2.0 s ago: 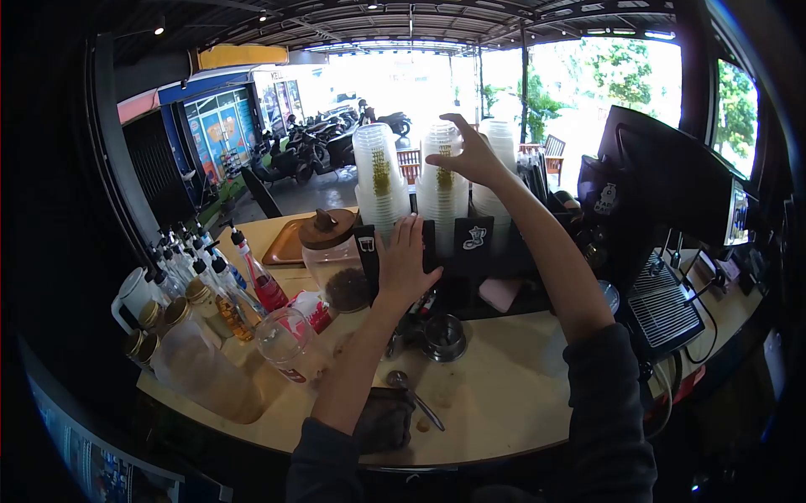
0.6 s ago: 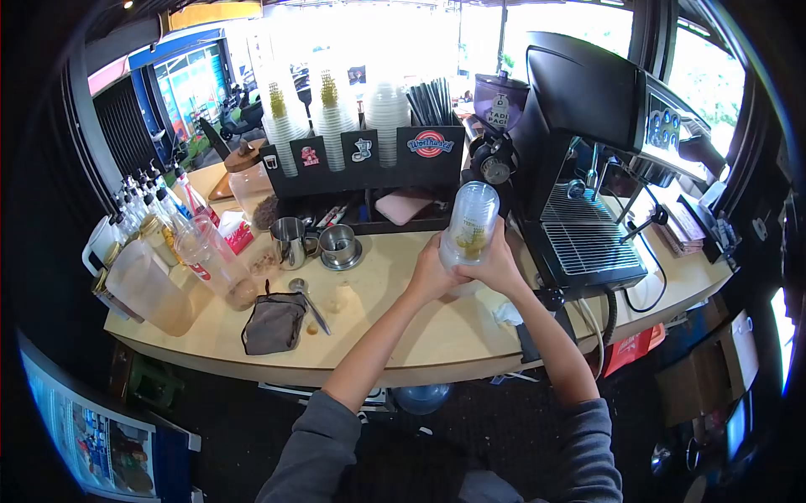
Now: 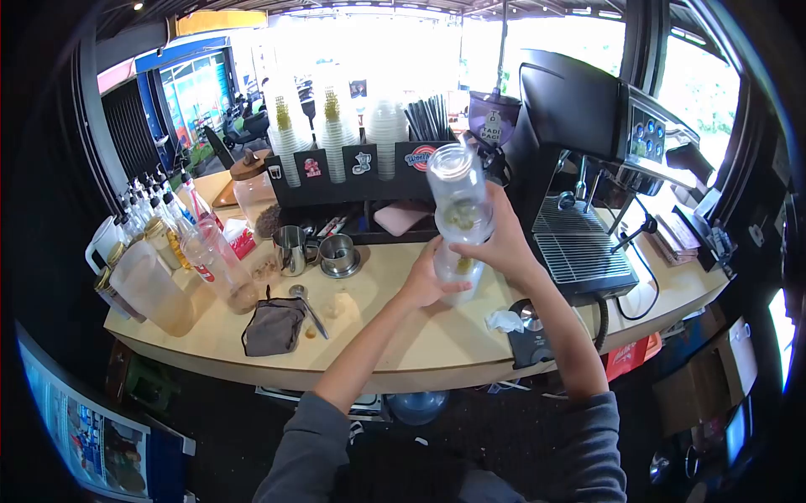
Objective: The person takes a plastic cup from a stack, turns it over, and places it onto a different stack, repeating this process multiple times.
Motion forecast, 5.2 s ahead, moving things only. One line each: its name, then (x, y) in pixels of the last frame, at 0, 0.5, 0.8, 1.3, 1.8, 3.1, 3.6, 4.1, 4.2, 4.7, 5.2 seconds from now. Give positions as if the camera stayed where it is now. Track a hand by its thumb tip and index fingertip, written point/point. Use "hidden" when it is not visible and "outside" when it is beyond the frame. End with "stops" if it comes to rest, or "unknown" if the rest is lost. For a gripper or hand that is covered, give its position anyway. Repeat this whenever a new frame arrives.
small stack of clear plastic cups: (460, 192) (399, 251) (411, 280) (408, 290) (411, 291) (320, 221) (268, 76) (279, 90) (280, 93) (281, 98) (280, 102)
small stack of clear plastic cups: (458, 267) (466, 229) stops
left hand: (469, 283)/(448, 236) (383, 254)/(365, 225) (389, 290)/(372, 255) (377, 288)/(380, 271) (376, 284)/(388, 275) (332, 239)/(300, 197) (294, 170)/(271, 145) (291, 178)/(272, 151) (291, 177)/(272, 149) (291, 178)/(272, 150) (334, 190)/(326, 166)
right hand: (458, 242)/(482, 182) (445, 279)/(450, 235) (455, 273)/(437, 269) (452, 289)/(437, 276) (451, 294)/(438, 280) (302, 243)/(320, 180) (255, 62)/(274, 20) (255, 90)/(273, 58) (256, 92)/(275, 63) (263, 105)/(278, 66) (300, 151)/(308, 147)

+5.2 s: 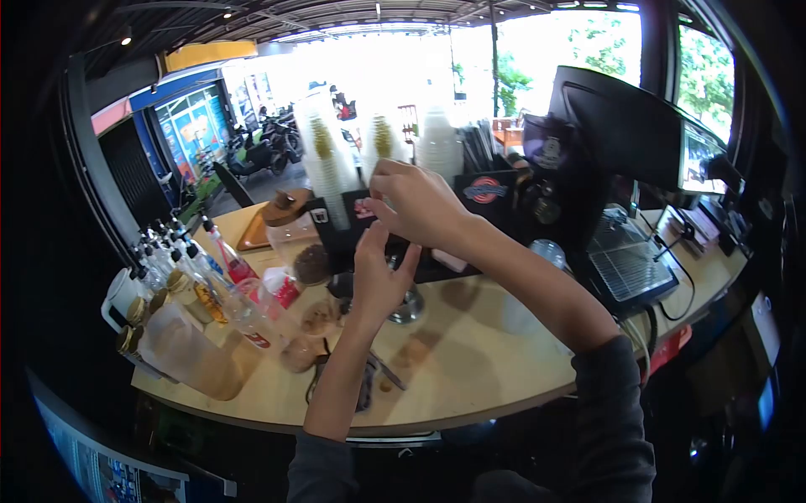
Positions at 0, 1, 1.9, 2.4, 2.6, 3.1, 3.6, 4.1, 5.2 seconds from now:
small stack of clear plastic cups: (544, 260) (534, 274) (504, 308) (480, 331) (471, 330) (430, 301) (410, 106) (376, 99) (380, 126)
left hand: (416, 242)/(402, 214) (542, 318)/(516, 277) (507, 332)/(464, 274) (461, 344)/(446, 318) (455, 341)/(444, 319) (451, 320)/(405, 284) (386, 216)/(355, 180) (389, 226)/(361, 181) (456, 263)/(439, 223)
right hand: (376, 200)/(385, 195) (525, 316)/(549, 263) (553, 334)/(563, 273) (532, 337)/(519, 317) (520, 343)/(508, 327) (475, 330)/(491, 280) (386, 108)/(428, 54) (354, 93)/(366, 59) (441, 184)/(447, 182)

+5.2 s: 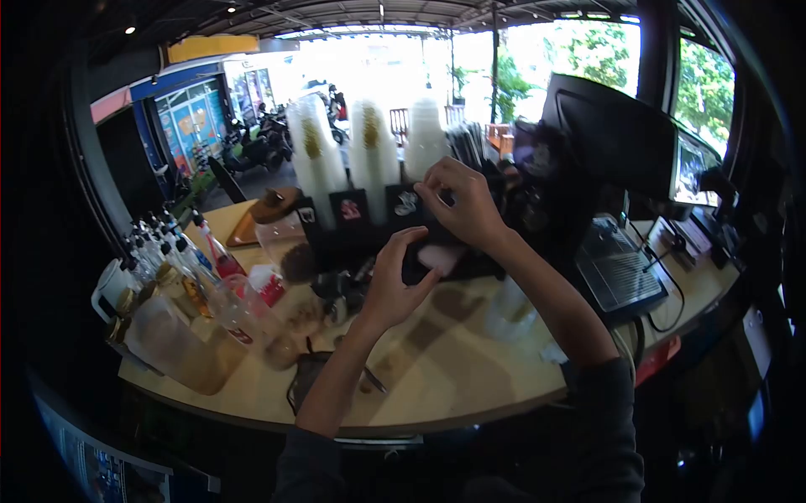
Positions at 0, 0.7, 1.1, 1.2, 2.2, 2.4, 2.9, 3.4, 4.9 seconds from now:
small stack of clear plastic cups: (511, 304) (521, 292) (523, 283) (527, 271) (494, 336) (490, 337) (486, 337) (434, 317) (305, 115)
left hand: (437, 267)/(421, 226) (528, 336)/(490, 287) (525, 333)/(492, 284) (526, 333)/(493, 283) (472, 346)/(458, 317) (470, 353)/(450, 317) (479, 352)/(456, 317) (439, 326)/(409, 297) (332, 225)/(304, 192)
right hand: (424, 188)/(431, 185) (505, 330)/(534, 277) (508, 321)/(531, 279) (511, 313)/(535, 269) (541, 336)/(527, 324) (539, 340)/(525, 326) (531, 342)/(519, 330) (485, 341)/(504, 299) (284, 118)/(289, 87)

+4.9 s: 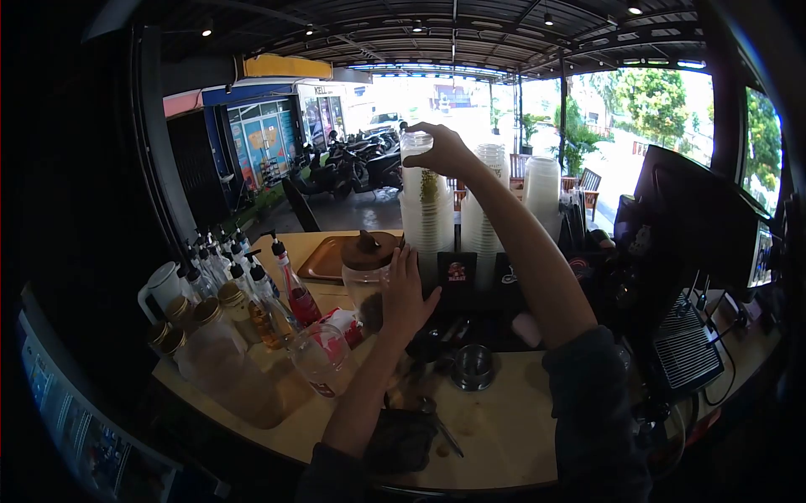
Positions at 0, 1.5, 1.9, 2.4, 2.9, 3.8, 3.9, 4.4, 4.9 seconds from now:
small stack of clear plastic cups: (621, 378) (621, 378) (603, 374) (617, 371) (617, 370) (642, 363) (637, 383) (588, 398) (525, 389)
left hand: (437, 286)/(412, 247) (588, 417)/(574, 371) (586, 416)/(576, 365) (595, 413)/(588, 370) (600, 413)/(591, 376) (611, 405)/(579, 350) (632, 416)/(607, 352) (574, 408)/(554, 376) (534, 399)/(516, 371)
right hand: (401, 163)/(405, 129) (620, 363)/(637, 346) (581, 406)/(618, 361) (590, 405)/(604, 370) (594, 405)/(610, 371) (637, 403)/(668, 344) (635, 414)/(662, 354) (631, 404)/(622, 391) (561, 424)/(565, 402)

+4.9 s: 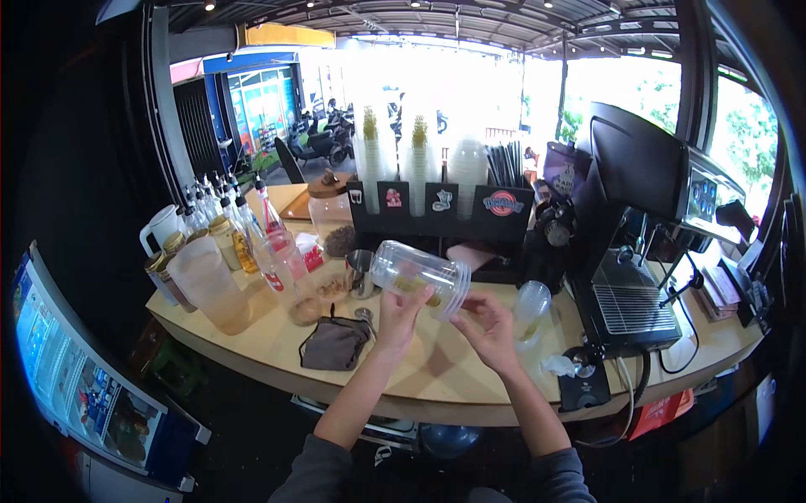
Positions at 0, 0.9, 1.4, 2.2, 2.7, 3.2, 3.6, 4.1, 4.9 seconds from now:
small stack of clear plastic cups: (421, 278) (416, 84) (417, 110) (419, 117) stops
small stack of clear plastic cups: (530, 312) (530, 312) (530, 312) (530, 312) (530, 312) (528, 310) (543, 311) (551, 314) (575, 300)
left hand: (424, 283)/(416, 263) (407, 215)/(397, 178) (405, 219)/(398, 185) (486, 275)/(478, 233) (506, 340)/(504, 293) (497, 316)/(493, 293) (513, 337)/(511, 306) (514, 344)/(515, 313) (514, 345)/(514, 314)
right hand: (453, 316)/(456, 293) (401, 76)/(419, 46) (401, 104)/(413, 82) (463, 197)/(471, 159) (529, 326)/(562, 294) (503, 338)/(539, 300) (512, 341)/(531, 311) (519, 341)/(531, 314) (541, 322)/(561, 299)

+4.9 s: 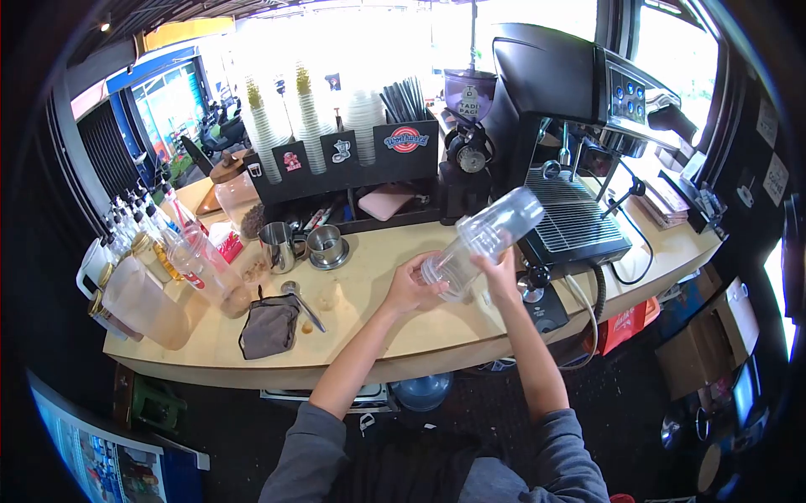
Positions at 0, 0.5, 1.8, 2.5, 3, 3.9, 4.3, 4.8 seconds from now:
small stack of clear plastic cups: (500, 223) (497, 213) (248, 191) (217, 45) (248, 73) (250, 80) stops
small stack of clear plastic cups: (453, 268) (456, 262) (449, 256) (449, 256) (449, 256) (449, 256) (449, 256) (453, 245)
left hand: (446, 283)/(440, 250) (465, 282)/(443, 245) (247, 192)/(239, 175) (214, 98)/(192, 67) (227, 93)/(215, 55) (274, 138)/(272, 117) (421, 237)/(421, 204) (461, 268)/(438, 223)
right hand: (468, 253)/(488, 225) (482, 254)/(516, 201) (277, 216)/(291, 179) (210, 57)/(215, 15) (234, 76)/(244, 45) (288, 132)/(286, 124) (439, 231)/(441, 192) (447, 238)/(457, 197)

